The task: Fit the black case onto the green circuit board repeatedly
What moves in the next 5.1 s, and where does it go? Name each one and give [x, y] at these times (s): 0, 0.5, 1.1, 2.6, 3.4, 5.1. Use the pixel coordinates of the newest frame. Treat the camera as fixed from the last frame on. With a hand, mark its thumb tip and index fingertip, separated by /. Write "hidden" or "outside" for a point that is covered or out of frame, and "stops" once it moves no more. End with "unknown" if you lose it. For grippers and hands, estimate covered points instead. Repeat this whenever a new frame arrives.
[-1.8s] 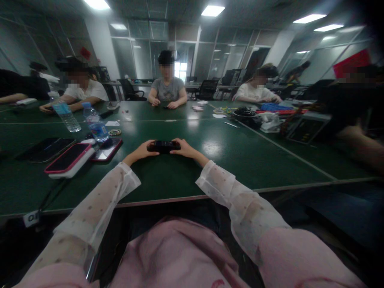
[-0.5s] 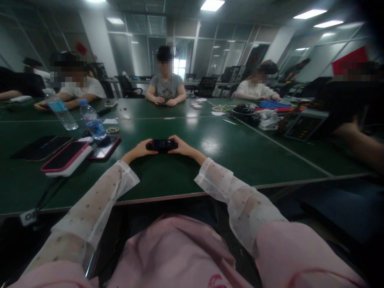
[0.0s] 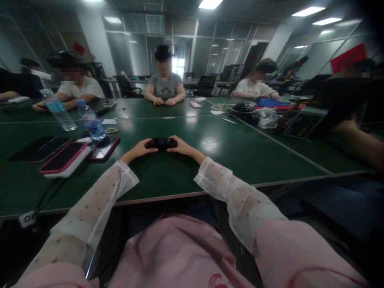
black plastic case: [161, 143] [161, 144] [176, 128] [166, 138] [162, 143] [178, 128]
right hand: [168, 151]/[168, 141] [168, 149]/[169, 140] [177, 133]/[183, 128] [171, 145]/[173, 133] [169, 151]/[170, 140] [178, 134]/[183, 128]

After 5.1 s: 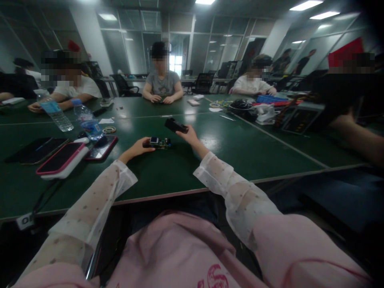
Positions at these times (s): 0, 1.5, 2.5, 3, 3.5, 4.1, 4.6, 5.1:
black plastic case: [176, 126] [174, 133] [159, 141] stops
right hand: [176, 132]/[181, 126] [177, 137]/[182, 130] [167, 149]/[167, 139] stops

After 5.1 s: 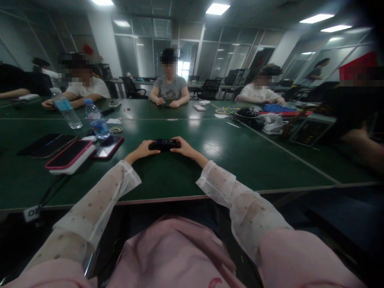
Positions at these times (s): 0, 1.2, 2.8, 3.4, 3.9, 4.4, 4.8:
black plastic case: [165, 144] [178, 128] [178, 137] [170, 135] [165, 144] stops
left hand: [160, 152]/[157, 144] [160, 152]/[159, 144] [160, 151]/[159, 144] [160, 152]/[159, 144] [161, 152]/[158, 141] [159, 144]/[158, 145] [160, 145]/[159, 144]
right hand: [171, 151]/[171, 140] [180, 136]/[185, 129] [181, 144]/[184, 135] [174, 141]/[176, 131] [171, 151]/[171, 141] stops

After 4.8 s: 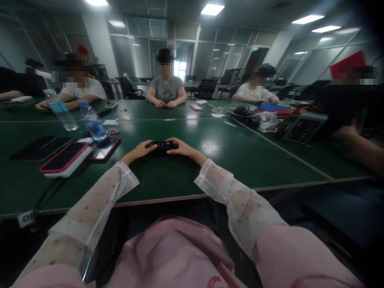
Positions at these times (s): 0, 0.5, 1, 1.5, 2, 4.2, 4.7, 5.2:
black plastic case: [163, 146] [162, 147] [162, 147] [163, 147] [163, 147] [181, 131] [178, 137] [178, 137]
left hand: [157, 145]/[156, 144] [157, 146]/[157, 145] [157, 146]/[158, 143] [156, 142]/[157, 144] [156, 144]/[156, 145] [158, 153]/[156, 145] stops
right hand: [168, 153]/[166, 142] [169, 152]/[165, 142] [170, 152]/[166, 141] [170, 153]/[166, 142] [170, 153]/[166, 142] [182, 135]/[188, 132] [179, 142]/[186, 134] [180, 142]/[186, 135]

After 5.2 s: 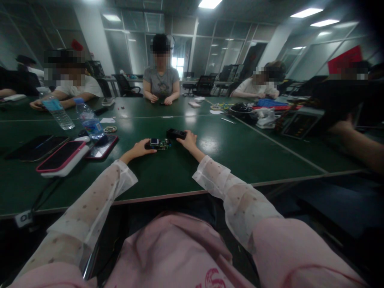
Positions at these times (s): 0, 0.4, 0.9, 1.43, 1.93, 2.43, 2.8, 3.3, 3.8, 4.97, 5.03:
black plastic case: [176, 134] [176, 134] [175, 134] [168, 130] [162, 143] stops
left hand: [156, 150]/[154, 142] [157, 150]/[153, 141] [156, 150]/[155, 142] [156, 149]/[155, 143] [156, 151]/[154, 144] [154, 142]/[153, 140] [157, 149]/[156, 141] stops
right hand: [178, 139]/[184, 132] [179, 139]/[185, 132] [178, 140]/[183, 133] [171, 137]/[174, 127] [167, 149]/[168, 139] stops

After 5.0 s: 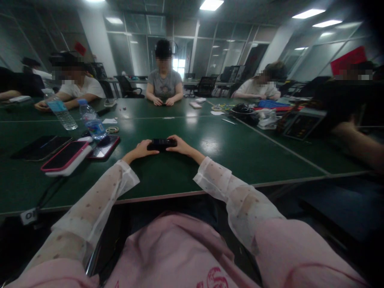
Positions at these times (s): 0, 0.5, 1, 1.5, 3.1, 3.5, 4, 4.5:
black plastic case: [162, 144] [163, 143] [173, 128] [176, 136] stops
left hand: [159, 152]/[155, 143] [159, 152]/[155, 143] [158, 150]/[156, 144] [159, 151]/[156, 144] [137, 253]/[149, 259] [149, 128]/[148, 129] [151, 135]/[152, 136] [152, 137]/[151, 139]
right hand: [168, 150]/[168, 139] [168, 149]/[169, 139] [175, 135]/[180, 129] [178, 141]/[183, 134] stops

